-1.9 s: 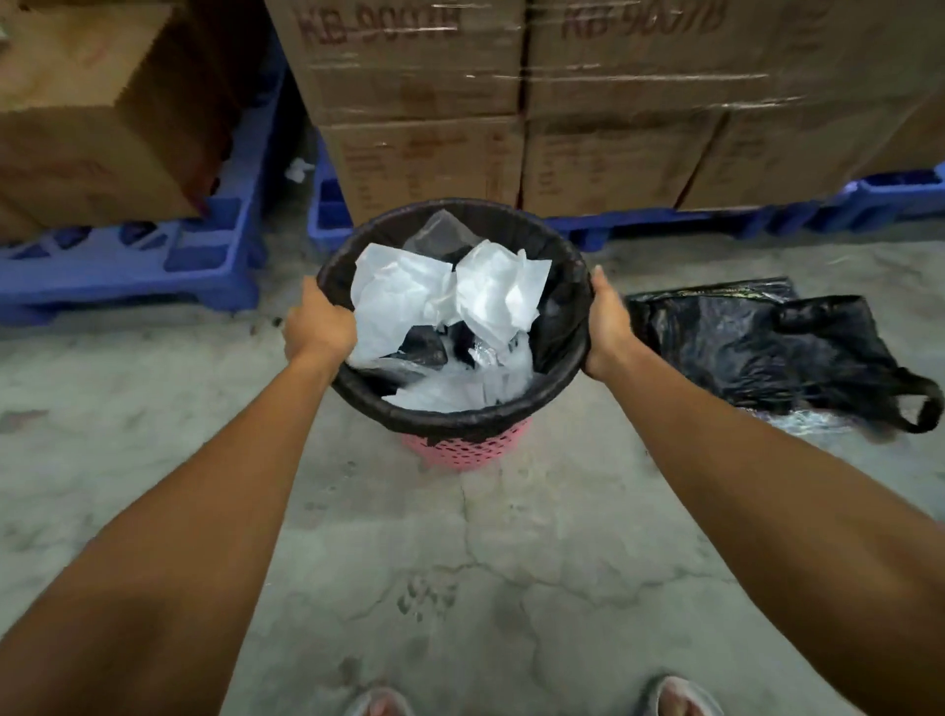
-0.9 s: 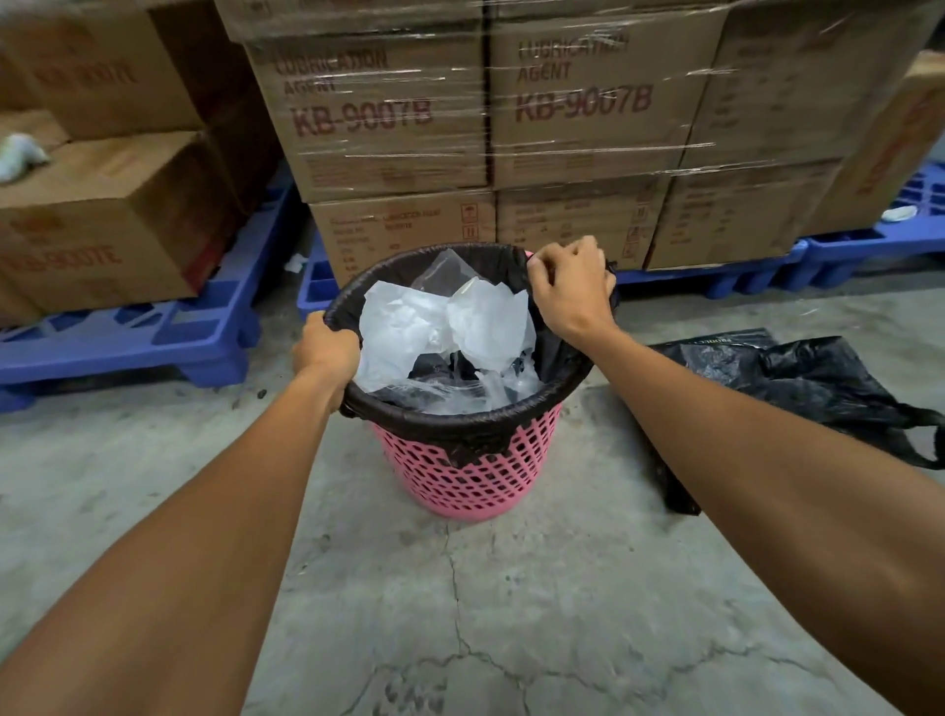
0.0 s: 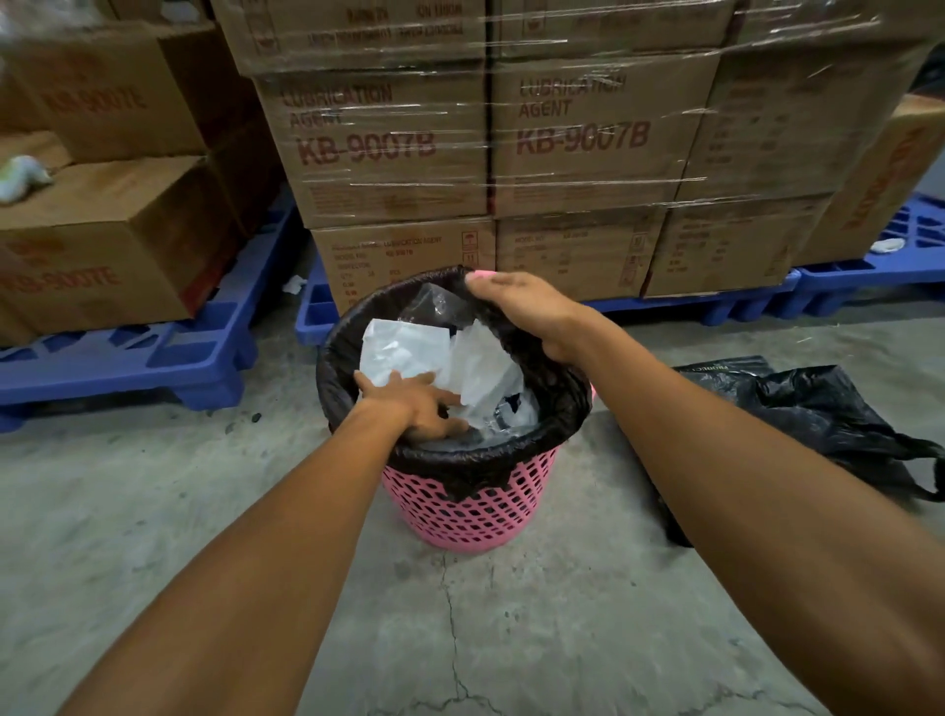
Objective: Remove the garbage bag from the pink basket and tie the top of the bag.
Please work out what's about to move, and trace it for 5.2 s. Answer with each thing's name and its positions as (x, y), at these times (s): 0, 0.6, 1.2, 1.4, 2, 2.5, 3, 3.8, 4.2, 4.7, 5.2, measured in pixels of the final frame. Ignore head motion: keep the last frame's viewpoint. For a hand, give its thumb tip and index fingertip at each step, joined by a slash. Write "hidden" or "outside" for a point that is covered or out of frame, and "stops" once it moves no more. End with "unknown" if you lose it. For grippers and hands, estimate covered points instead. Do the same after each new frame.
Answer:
black garbage bag filled with paper: (455, 381) (431, 390) (435, 390) (461, 387) (483, 380) (485, 369) (473, 364) (468, 359) (467, 374) (479, 383) (468, 373)
left hand: (470, 423)/(460, 400) (313, 341)/(366, 368) (308, 308)/(316, 293) (426, 251)/(446, 251) (490, 205)/(487, 197) (426, 265)/(438, 269) (454, 247)/(469, 250) (412, 162)/(420, 184) (459, 173)/(452, 202) (486, 315)/(481, 291) (408, 263)/(415, 272)
right hand: (462, 281)/(458, 292) (472, 411)/(456, 425) (460, 397)/(445, 404) (466, 305)/(445, 299) (472, 251)/(456, 261) (470, 282)/(516, 254) (492, 240)/(509, 216) (503, 153)/(484, 152) (449, 279)/(422, 235) (444, 222)/(426, 235) (469, 214)/(472, 206)

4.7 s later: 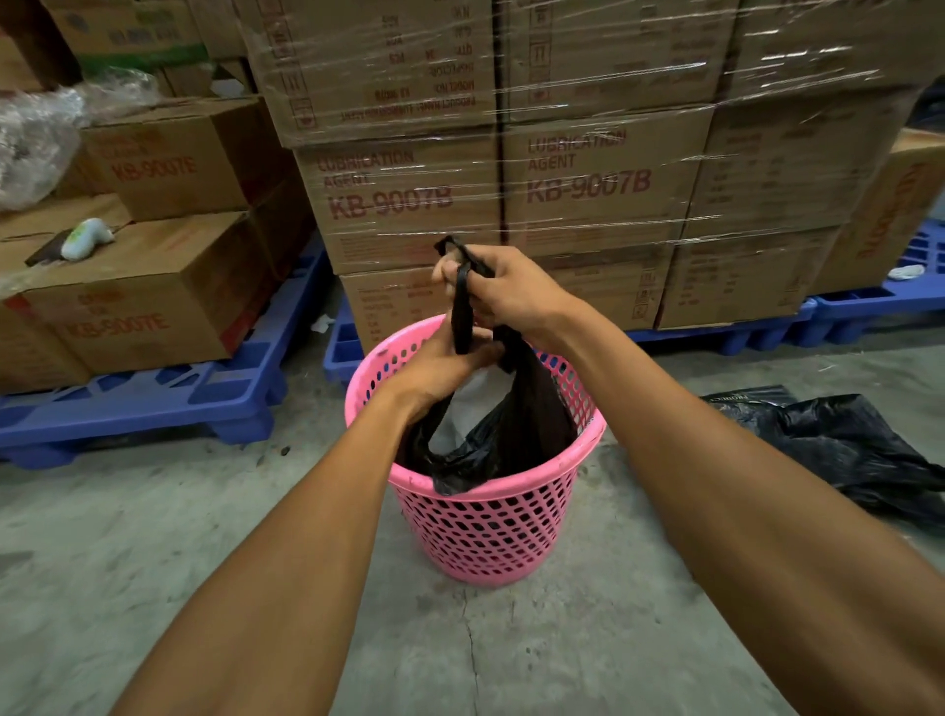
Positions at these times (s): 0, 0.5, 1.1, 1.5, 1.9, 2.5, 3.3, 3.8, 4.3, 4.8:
left hand: (500, 352)/(495, 329) (428, 306)/(435, 314) (430, 290)/(455, 330) (440, 300)/(479, 322) (482, 312)/(487, 327) (448, 312)/(457, 324) (478, 313)/(488, 335) (462, 331)/(457, 340) stops
right hand: (459, 271)/(443, 283) (482, 264)/(484, 257) (528, 294)/(517, 316) (505, 309)/(488, 335) (527, 315)/(515, 307) (467, 344)/(455, 329) (485, 320)/(498, 329) (470, 342)/(464, 342) (474, 356)/(463, 354) (474, 371)/(475, 339)

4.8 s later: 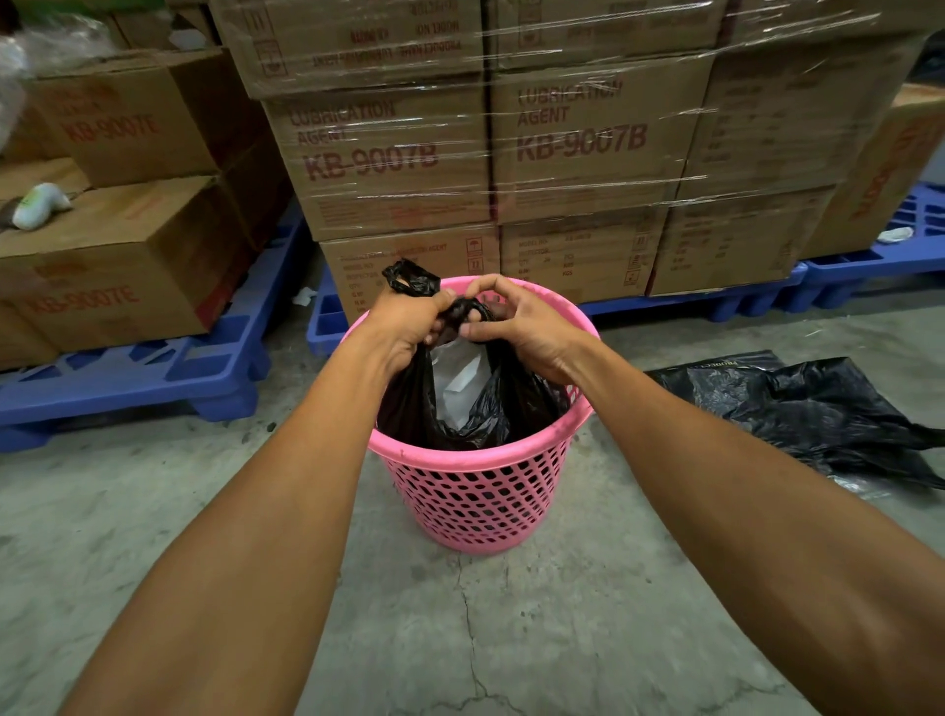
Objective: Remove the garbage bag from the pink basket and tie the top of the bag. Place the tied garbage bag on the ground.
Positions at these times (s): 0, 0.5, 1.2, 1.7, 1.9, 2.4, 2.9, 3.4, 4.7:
black garbage bag filled with paper: (470, 387) (474, 384) (472, 394) (474, 396) (475, 398) (485, 401) (482, 404) (464, 362) (305, 482)
pink plastic basket: (472, 422) (472, 422) (472, 422) (472, 422) (472, 422) (472, 422) (465, 401) (483, 393) (457, 387)
left hand: (447, 299)/(443, 306) (430, 277)/(441, 304) (355, 335)/(349, 338) (428, 286)/(435, 300) (489, 293)/(488, 281) (481, 344)/(467, 351) (441, 354)/(445, 344) (406, 242)/(407, 243) (248, 419)/(239, 442)
right hand: (465, 338)/(466, 305) (512, 268)/(492, 275) (511, 317)/(515, 341) (472, 347)/(468, 343) (465, 338)/(459, 341) (454, 309)/(465, 304) (552, 356)/(553, 316) (577, 342)/(562, 310) (571, 348)/(557, 327)

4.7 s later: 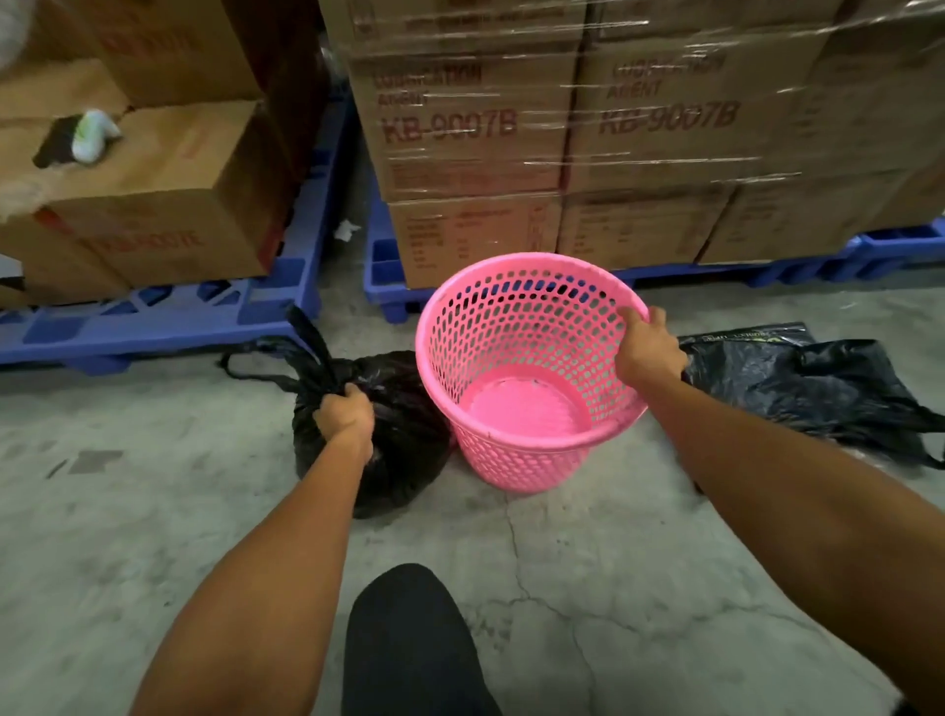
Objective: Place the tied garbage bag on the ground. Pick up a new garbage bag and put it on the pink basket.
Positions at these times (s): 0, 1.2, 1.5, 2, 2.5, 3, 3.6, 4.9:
black garbage bag filled with paper: (378, 428) (435, 415) stops
empty black garbage bag: (805, 391) (806, 393) (796, 407) (836, 314) (810, 257) (742, 190) (587, 320) (564, 312)
pink plastic basket: (529, 369) (576, 359) (573, 362) (579, 367) (584, 391) stops
left hand: (345, 384)/(333, 400) (494, 339)/(477, 295) (493, 340)/(479, 301) (497, 353)/(472, 292) (636, 217)/(651, 189) (566, 64)/(584, 45) (542, 293)/(534, 287) (533, 414)/(540, 403)
right hand: (634, 340)/(620, 316) (699, 427)/(706, 392) (707, 434)/(711, 439) (777, 225)/(753, 202) (692, 133)/(657, 136) (690, 156)/(674, 145) (656, 316)/(651, 308) (724, 241)/(688, 226)

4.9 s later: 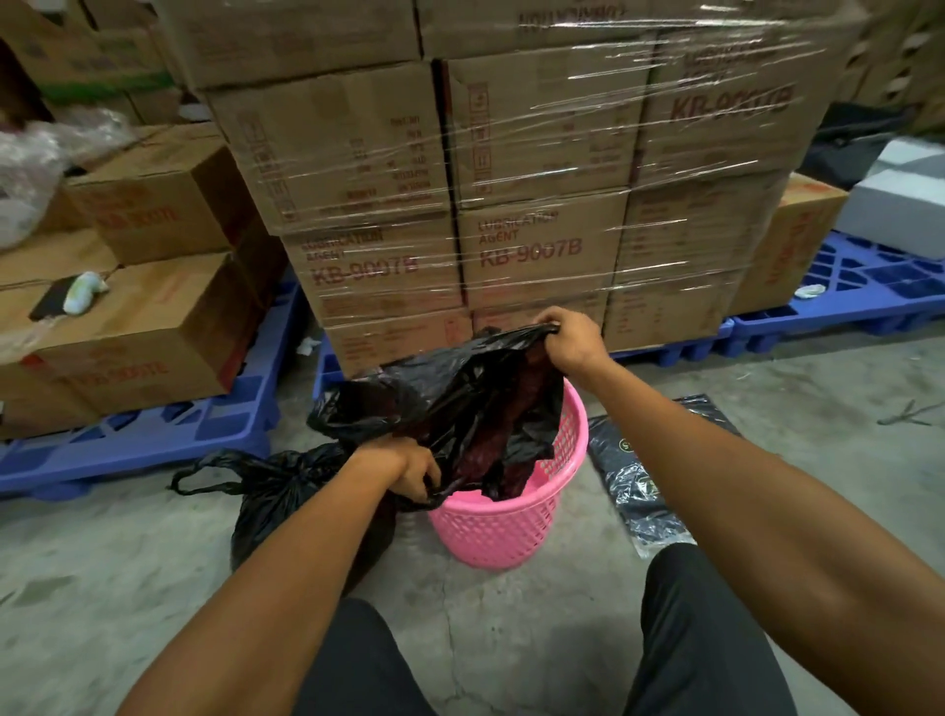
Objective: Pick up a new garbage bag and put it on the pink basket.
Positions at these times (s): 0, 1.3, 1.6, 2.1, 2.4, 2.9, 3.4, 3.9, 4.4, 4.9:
empty black garbage bag: (458, 406) (467, 415) (470, 425) (493, 423) (489, 424) (482, 437) (483, 431) (496, 414) (509, 404) (510, 411)
left hand: (423, 497)/(437, 487) (497, 446)/(501, 419) (501, 501)/(474, 519) (483, 374)/(491, 338) (451, 357)/(456, 355) (419, 372)/(428, 376) (405, 419)/(391, 403) (417, 436)/(393, 437) (547, 445)/(533, 439) (552, 480)/(563, 485)
right hand: (554, 344)/(531, 334) (537, 404)/(523, 405) (532, 393)/(523, 387) (526, 369)/(538, 373) (548, 354)/(552, 362) (550, 387)/(544, 397) (542, 409)/(550, 405) (573, 404)/(586, 384) (593, 404)/(593, 409) (606, 424)/(605, 426)

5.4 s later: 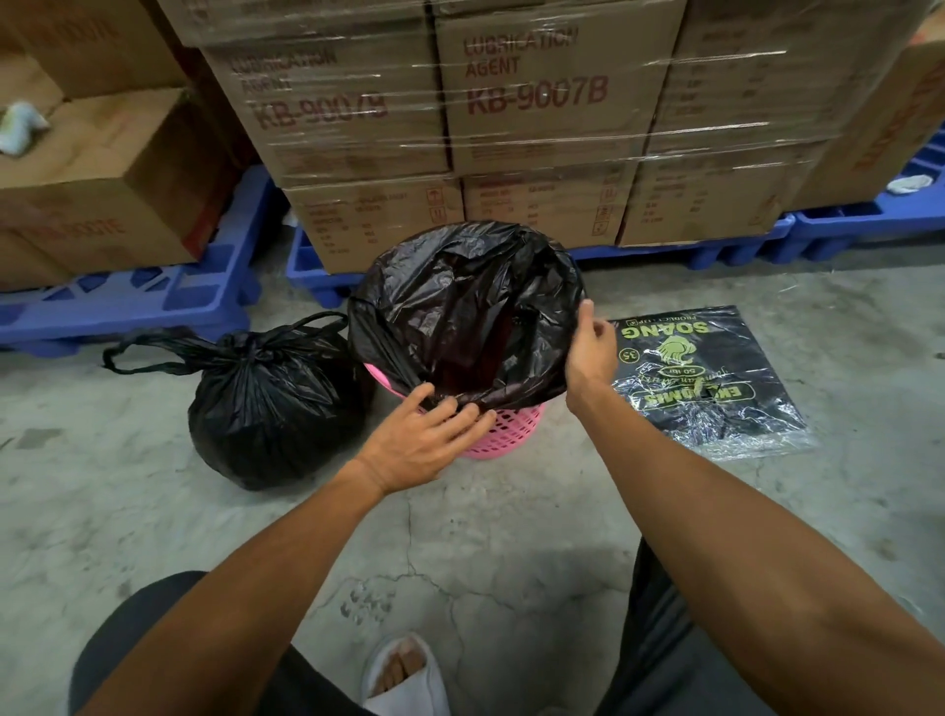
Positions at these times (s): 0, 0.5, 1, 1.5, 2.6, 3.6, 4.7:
empty black garbage bag: (467, 313) (464, 317) (464, 330) (453, 340) (485, 356) (468, 347) (493, 320)
left hand: (458, 437)/(483, 408) (346, 336)/(352, 355) (339, 360)/(355, 356) (389, 272)/(366, 248) (408, 260)/(412, 231) (414, 401)/(403, 385) (393, 324)/(389, 280)
right hand: (581, 311)/(571, 326) (565, 322)/(575, 320) (557, 327)/(561, 317) (453, 303)/(449, 295) (463, 379)/(463, 364) (518, 366)/(518, 334) (584, 300)/(589, 277)

